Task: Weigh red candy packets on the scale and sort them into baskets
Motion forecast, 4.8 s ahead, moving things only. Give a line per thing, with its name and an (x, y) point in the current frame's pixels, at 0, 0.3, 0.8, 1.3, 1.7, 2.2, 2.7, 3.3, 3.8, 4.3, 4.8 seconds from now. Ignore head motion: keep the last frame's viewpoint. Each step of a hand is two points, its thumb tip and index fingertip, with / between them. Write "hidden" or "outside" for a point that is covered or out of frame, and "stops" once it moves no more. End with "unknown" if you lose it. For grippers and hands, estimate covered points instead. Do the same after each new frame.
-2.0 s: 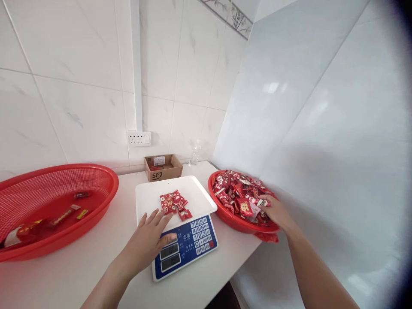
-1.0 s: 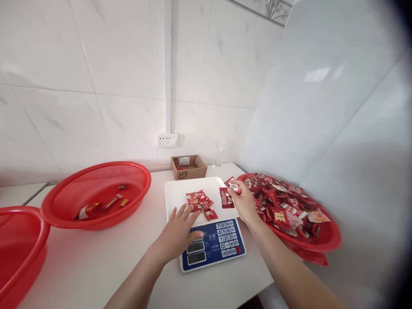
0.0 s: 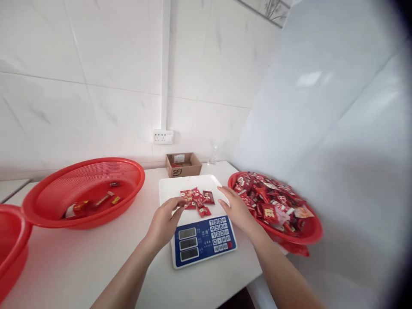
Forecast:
red plastic basket: (87, 192) (87, 192) (87, 192) (87, 192) (87, 192) (87, 192) (87, 192) (87, 192) (87, 192) (104, 194) (101, 247)
red candy packet with white logo: (182, 203) (191, 219) (187, 214) (186, 214) (186, 214) stops
red candy packet with gold lettering: hidden hidden hidden (276, 201) (234, 197) (205, 200) stops
left hand: (183, 206)/(186, 204) (184, 218)/(193, 220) (185, 216)/(186, 216) (185, 214)/(186, 213) (185, 215)/(186, 213) (183, 209)/(183, 206) (177, 203)/(179, 197) (189, 217)/(185, 195) (215, 210)/(209, 195) (102, 197)/(88, 182) (33, 224)/(26, 223)
right hand: (221, 199)/(217, 188) (256, 205)/(251, 199) (262, 212)/(254, 201) (271, 197)/(269, 197) (242, 193)/(239, 191) (208, 199)/(206, 191) (251, 209)/(249, 205) (251, 209)/(246, 206) (250, 212)/(246, 207) (247, 216)/(244, 208) (244, 214)/(242, 207)

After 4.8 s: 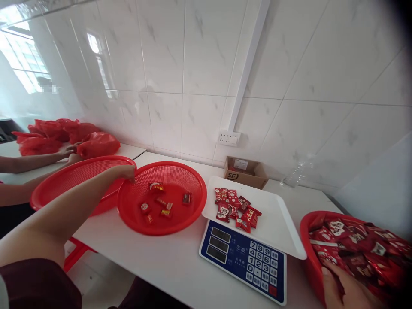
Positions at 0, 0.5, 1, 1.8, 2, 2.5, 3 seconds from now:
red plastic basket: (162, 197) (96, 218) (91, 178) stops
red plastic basket: (80, 179) (80, 179) (164, 169) (168, 177) stops
red candy packet with gold lettering: (252, 215) (252, 215) (252, 215) (252, 215) (252, 215) (252, 215) (265, 215)
handful of red patterned candy packets: (221, 197) (221, 197) (221, 197) (231, 200) (215, 197) (172, 187) (172, 187)
handful of red candy packets: (240, 218) (240, 218) (240, 218) (240, 218) (240, 218) (240, 218) (258, 214)
left hand: (143, 168)/(141, 166) (135, 176)/(141, 176) (175, 185)/(176, 181) (239, 209)/(240, 197) (225, 189)/(229, 179) (219, 201)/(221, 183) (269, 225)/(266, 213)

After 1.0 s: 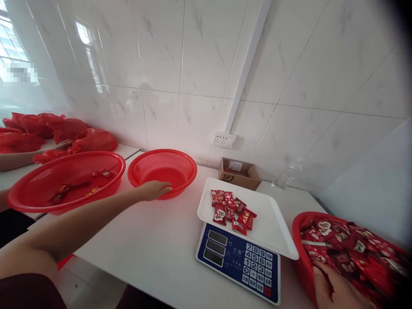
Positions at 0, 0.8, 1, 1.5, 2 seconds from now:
red candy packet with gold lettering: (247, 218) (247, 218) (247, 218) (247, 218) (261, 217)
handful of red patterned candy packets: (218, 198) (228, 203) (212, 200) (168, 190) (168, 190)
handful of red candy packets: (236, 221) (236, 221) (236, 221) (236, 221) (253, 216)
left hand: (171, 188)/(172, 183) (235, 212)/(236, 199) (222, 191)/(226, 181) (217, 205)/(217, 185) (264, 227)/(261, 215)

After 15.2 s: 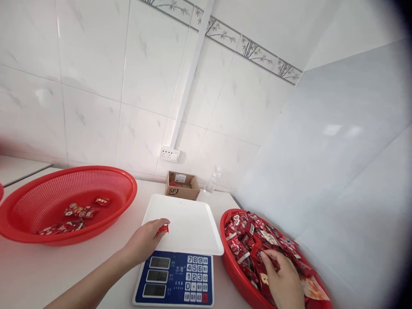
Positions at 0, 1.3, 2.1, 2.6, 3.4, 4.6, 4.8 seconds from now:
small orange-red candy packet: (164, 229) (163, 228) (163, 218) stops
red candy packet with green spot: hidden hidden (263, 269) (185, 247) (149, 273) (144, 280) (149, 287)
dark red candy packet: hidden hidden hidden (214, 271) (182, 234) stops
left hand: (163, 230)/(169, 225) (162, 227)/(167, 224) (176, 246)/(180, 242) (194, 255)/(194, 242) (164, 273)/(159, 267) (157, 281)/(155, 273) (162, 287)/(159, 280)
right hand: (263, 254)/(264, 255) (247, 263)/(248, 259) (275, 258)/(268, 251) (220, 250)/(213, 241) (269, 250)/(261, 235) (256, 245)/(257, 234) (247, 248)/(249, 239)

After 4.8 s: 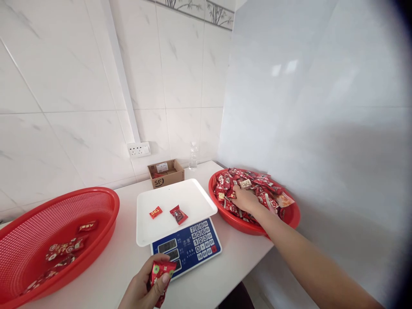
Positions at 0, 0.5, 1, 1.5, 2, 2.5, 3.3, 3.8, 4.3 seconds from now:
red candy packet with green spot: (162, 272) (157, 274) (148, 284) (159, 279) (167, 246) (165, 232) (162, 214) stops
red and white candy packet: hidden (235, 180) (176, 201) stops
dark red candy packet with yellow picture: hidden (239, 180) (190, 191) (181, 209) (185, 205) stops
left hand: (168, 268)/(168, 262) (164, 270)/(165, 266) (153, 283)/(156, 277) (161, 279)/(164, 270) (168, 251)/(161, 228) (180, 217)/(171, 201) (217, 205)/(217, 198) (231, 213)/(237, 202) (231, 206)/(236, 185)
right hand: (234, 198)/(234, 190) (232, 186)/(233, 178) (185, 198)/(186, 189) (177, 212)/(172, 203) (166, 238)/(165, 246) (230, 205)/(229, 196) (229, 214)/(229, 214) stops

